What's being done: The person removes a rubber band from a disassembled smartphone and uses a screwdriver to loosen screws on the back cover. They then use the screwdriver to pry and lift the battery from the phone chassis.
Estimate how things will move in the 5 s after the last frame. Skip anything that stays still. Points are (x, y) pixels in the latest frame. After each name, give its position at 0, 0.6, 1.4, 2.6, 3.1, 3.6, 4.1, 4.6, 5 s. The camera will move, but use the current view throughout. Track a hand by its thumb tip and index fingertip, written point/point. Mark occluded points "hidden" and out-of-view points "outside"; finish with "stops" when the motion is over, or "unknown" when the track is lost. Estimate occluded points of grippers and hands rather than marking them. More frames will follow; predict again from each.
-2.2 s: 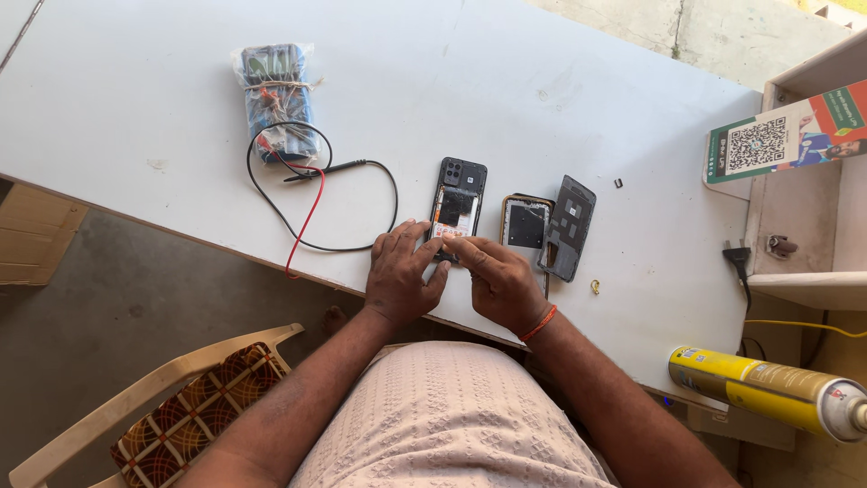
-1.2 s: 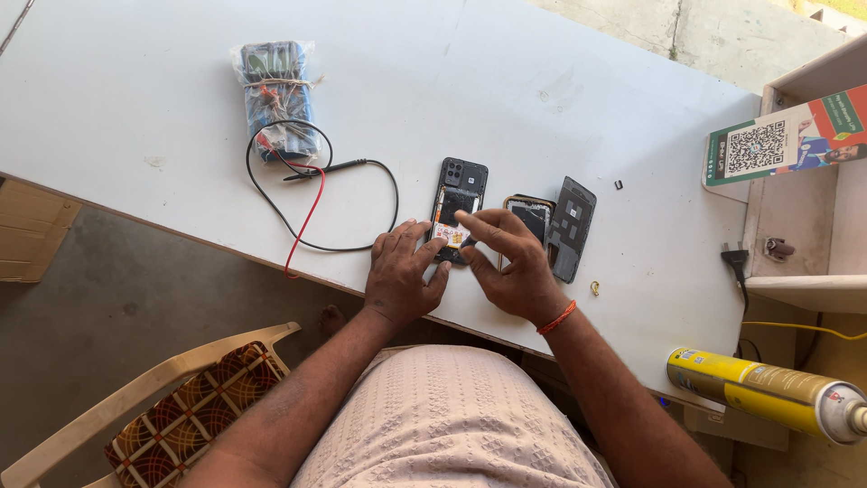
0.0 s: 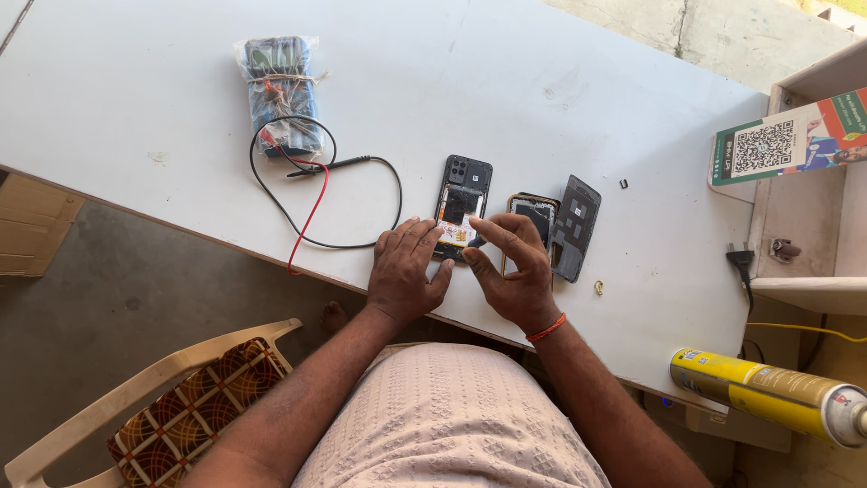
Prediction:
small blue screwdriver: (475, 240) (481, 236) (481, 236) (486, 233) (486, 234) (487, 233) (473, 237) (455, 243) (472, 231)
right hand: (471, 249)/(476, 220) (475, 247)/(477, 215) (478, 247)/(484, 207) (485, 240)/(488, 211) (484, 240)/(487, 211) (485, 240)/(488, 212) (467, 250)/(471, 215) (474, 244)/(452, 219) (476, 233)/(465, 202)

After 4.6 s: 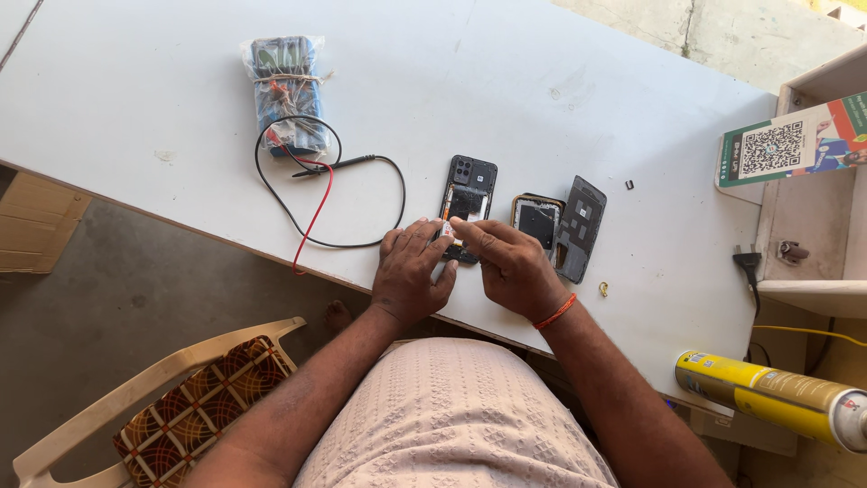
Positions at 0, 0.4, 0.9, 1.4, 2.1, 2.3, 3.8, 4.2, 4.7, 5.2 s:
small blue screwdriver: (458, 243) (474, 230) (478, 231) (477, 239) (481, 232) (482, 234) (480, 236) (482, 232) (476, 238) (472, 240)
left hand: (451, 265)/(448, 236) (448, 264)/(447, 238) (446, 265)/(435, 228) stops
right hand: (477, 244)/(455, 218) (479, 233)/(468, 202) (476, 238)/(474, 207) (475, 244)/(479, 214) (479, 240)/(482, 207) (479, 243)/(481, 211) (475, 248)/(479, 209) (479, 244)/(481, 205) (477, 245)/(474, 215) (471, 247)/(467, 219)

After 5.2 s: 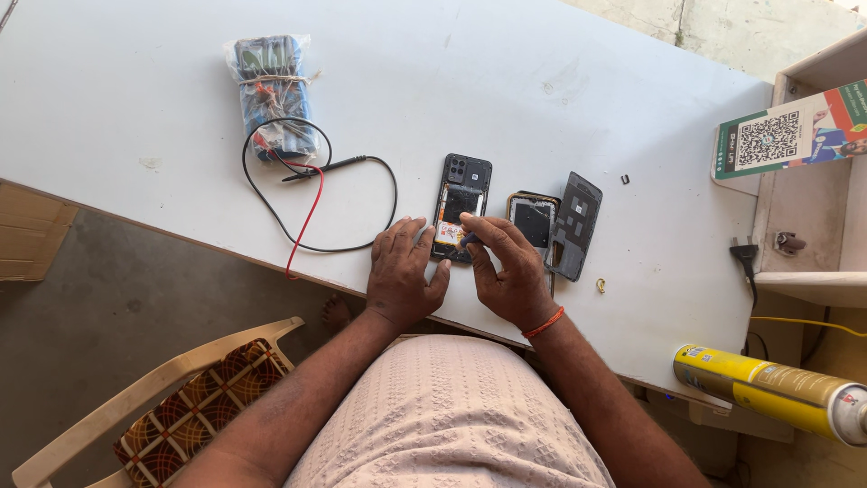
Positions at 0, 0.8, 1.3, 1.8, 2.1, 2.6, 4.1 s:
small blue screwdriver: (467, 239) (454, 244) (454, 242) (442, 233) hidden hidden hidden
right hand: (468, 245)/(462, 218) (459, 252)/(444, 226) (462, 251)/(443, 221) (450, 240)/(439, 205) (457, 228)/(478, 230) (464, 243)/(476, 244) (460, 252)/(459, 231)

